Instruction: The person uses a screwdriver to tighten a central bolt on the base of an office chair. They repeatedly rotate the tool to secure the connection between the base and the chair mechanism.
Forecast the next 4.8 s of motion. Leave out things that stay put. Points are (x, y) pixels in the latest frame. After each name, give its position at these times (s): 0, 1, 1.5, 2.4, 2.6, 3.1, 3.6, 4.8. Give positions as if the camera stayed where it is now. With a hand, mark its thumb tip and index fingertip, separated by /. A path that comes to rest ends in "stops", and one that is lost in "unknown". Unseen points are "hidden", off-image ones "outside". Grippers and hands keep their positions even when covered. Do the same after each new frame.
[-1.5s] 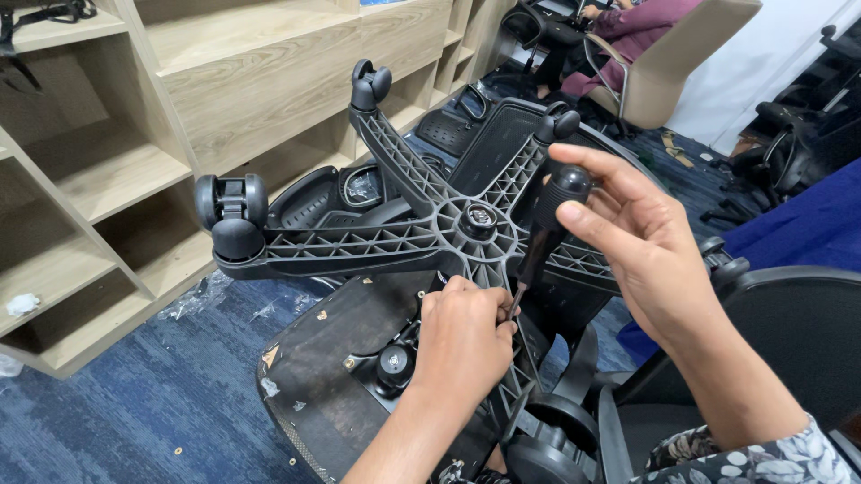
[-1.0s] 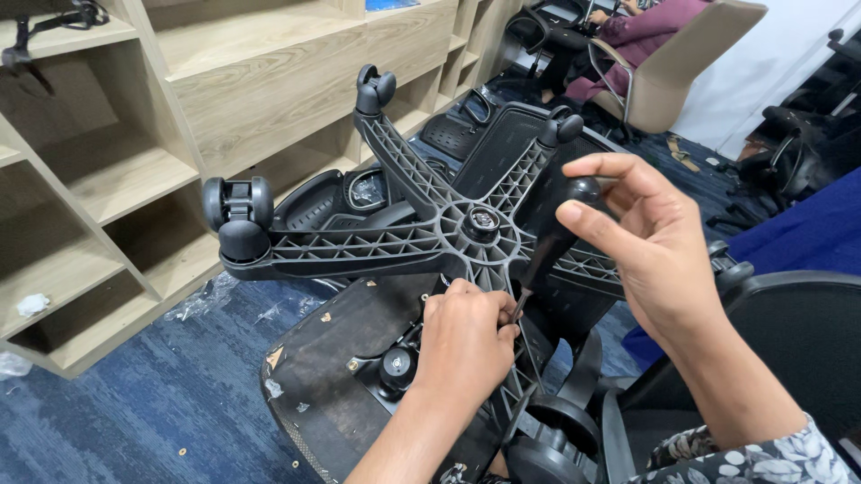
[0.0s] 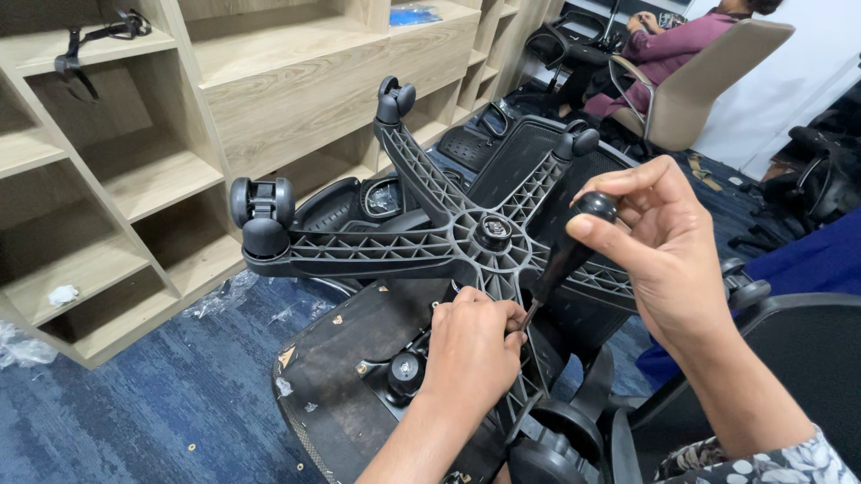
right hand: (581, 225)/(611, 196) (598, 205)/(595, 180) (598, 207)/(598, 178) (603, 204)/(580, 175) (598, 212)/(592, 192) (593, 205)/(592, 183) (593, 212)/(598, 186) (605, 215)/(603, 192)

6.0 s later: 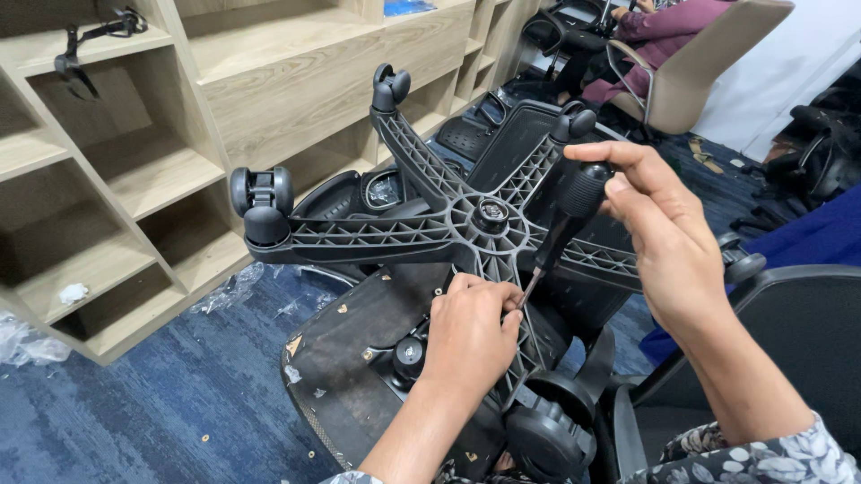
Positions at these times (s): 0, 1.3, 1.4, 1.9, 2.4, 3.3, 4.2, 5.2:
black-handled screwdriver: (560, 234) (575, 232) (573, 234) (562, 240) (555, 235) (555, 221) (547, 216) (559, 219)
left hand: (516, 317)/(518, 306) (502, 311)/(518, 292) (499, 312)/(514, 285) (495, 327)/(513, 291) (489, 325)/(508, 292) (493, 324)/(511, 286) (486, 321)/(511, 290) (482, 322)/(512, 286)
right hand: (610, 188)/(581, 157) (614, 195)/(602, 153) (616, 201)/(599, 159) (599, 194)/(582, 160) (596, 175)/(579, 153) (578, 162)/(558, 142) (578, 158)/(551, 133) (574, 169)/(571, 148)

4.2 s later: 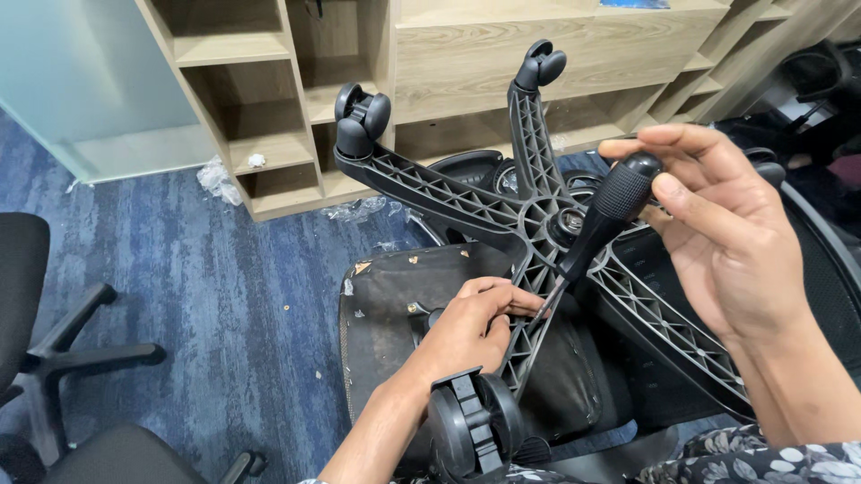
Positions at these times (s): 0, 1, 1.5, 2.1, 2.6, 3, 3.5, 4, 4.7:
black-handled screwdriver: (595, 237) (612, 247) (612, 245) (594, 255) (594, 273) (593, 269) (605, 259) (612, 257) (641, 234)
left hand: (497, 323)/(541, 309) (495, 323)/(547, 306) (497, 325)/(545, 291) (503, 333)/(548, 309) (506, 326)/(538, 303) (504, 318)/(538, 289) (510, 307)/(536, 287) outside/(487, 385) (466, 313)/(484, 294)
right hand: (666, 183)/(646, 141) (660, 196)/(666, 169) (654, 188)/(661, 163) (625, 206)/(648, 164) (634, 214)/(665, 183) (622, 241)/(675, 187) (645, 241)/(678, 172) (624, 252)/(681, 175) (672, 217)/(750, 118)

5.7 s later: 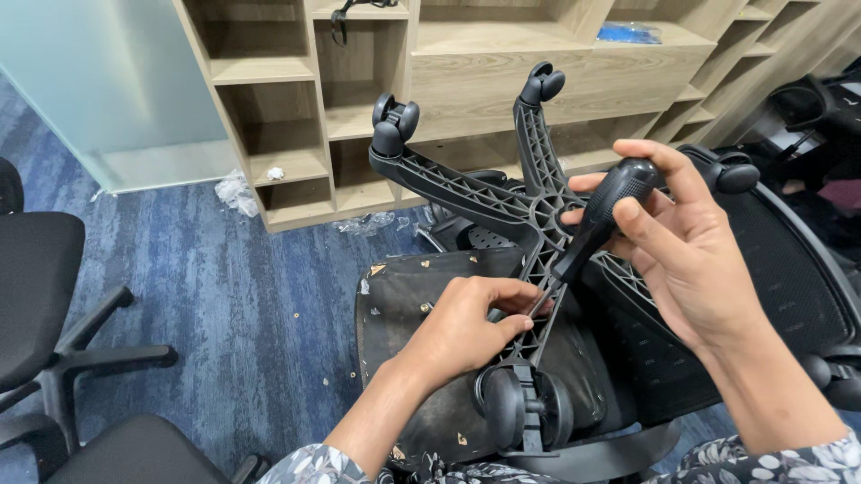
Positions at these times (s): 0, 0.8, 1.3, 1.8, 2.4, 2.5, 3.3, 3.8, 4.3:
black-handled screwdriver: (589, 238) (593, 255) (589, 260) (575, 257) (584, 270) (586, 276) (573, 271) (599, 276) (595, 270)
left hand: (525, 322)/(542, 295) (535, 332)/(531, 314) (528, 333)/(533, 323) (522, 337)/(534, 319) (523, 331)/(530, 323) (523, 335)/(528, 326) (527, 330)/(529, 319) (520, 337)/(539, 322) (524, 325)/(529, 314)
right hand: (618, 205)/(618, 150) (620, 210)/(629, 172) (637, 218)/(654, 179) (634, 205)/(635, 175) (631, 220)/(665, 205) (631, 208)/(663, 207) (630, 234)/(634, 205) (694, 250)/(690, 209) (676, 240)/(680, 195)

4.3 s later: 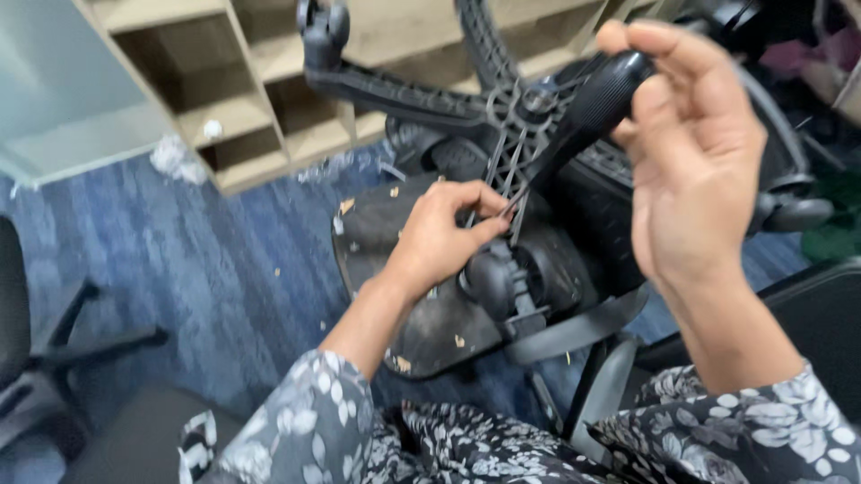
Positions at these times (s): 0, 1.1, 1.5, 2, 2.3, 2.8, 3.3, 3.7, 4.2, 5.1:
black-handled screwdriver: (570, 137) (528, 173) (535, 165) (571, 176) (566, 175) (515, 172) (524, 125) (534, 110) (545, 129) (577, 151)
left hand: (502, 223)/(506, 212) (494, 240)/(503, 225) (499, 243)/(488, 232) (491, 236)/(490, 229) (493, 243)/(494, 225) (485, 235)/(486, 232) (509, 221)/(517, 221) (519, 220)/(495, 212) (514, 228)/(490, 219) (509, 233)/(514, 226)
right hand: (646, 86)/(648, 39) (640, 160)/(608, 140) (645, 153)/(611, 132) (661, 136)/(637, 134) (644, 131)/(621, 124) (584, 125)/(570, 105) (563, 74)/(585, 43) (559, 108)/(567, 100) (574, 89)/(612, 44) (607, 118)/(628, 78)

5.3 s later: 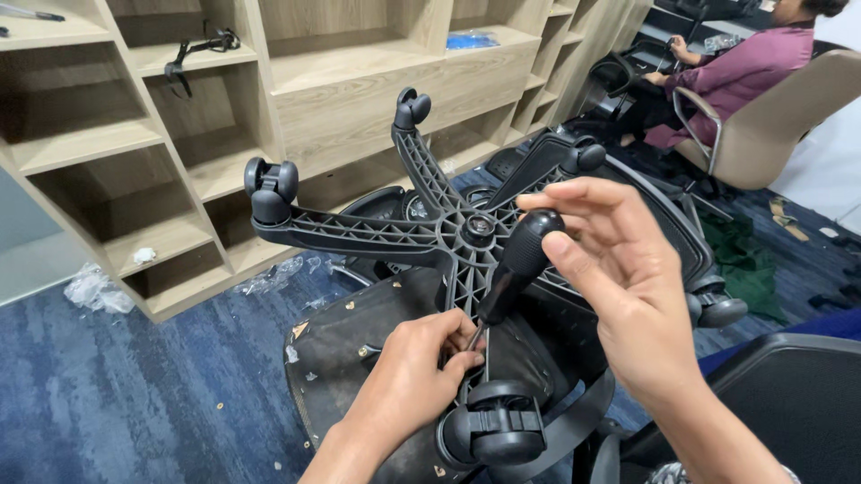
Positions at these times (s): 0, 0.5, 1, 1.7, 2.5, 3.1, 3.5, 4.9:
black-handled screwdriver: (509, 280) (500, 275) (512, 285) (517, 279) (501, 271) (497, 268) (492, 265) (477, 260)
left hand: (472, 352)/(474, 341) (451, 355)/(489, 337) (475, 350)/(474, 346) (474, 351)/(462, 351) (474, 347)/(458, 339) (465, 338)/(464, 331) (468, 339)/(475, 317) (458, 352)/(456, 343)
right hand: (552, 243)/(553, 193) (517, 226)/(524, 194) (510, 247)/(523, 220) (517, 241)/(546, 205) (507, 233)/(505, 172) (500, 224)/(496, 190) (532, 218)/(506, 180) (507, 231)/(506, 193)

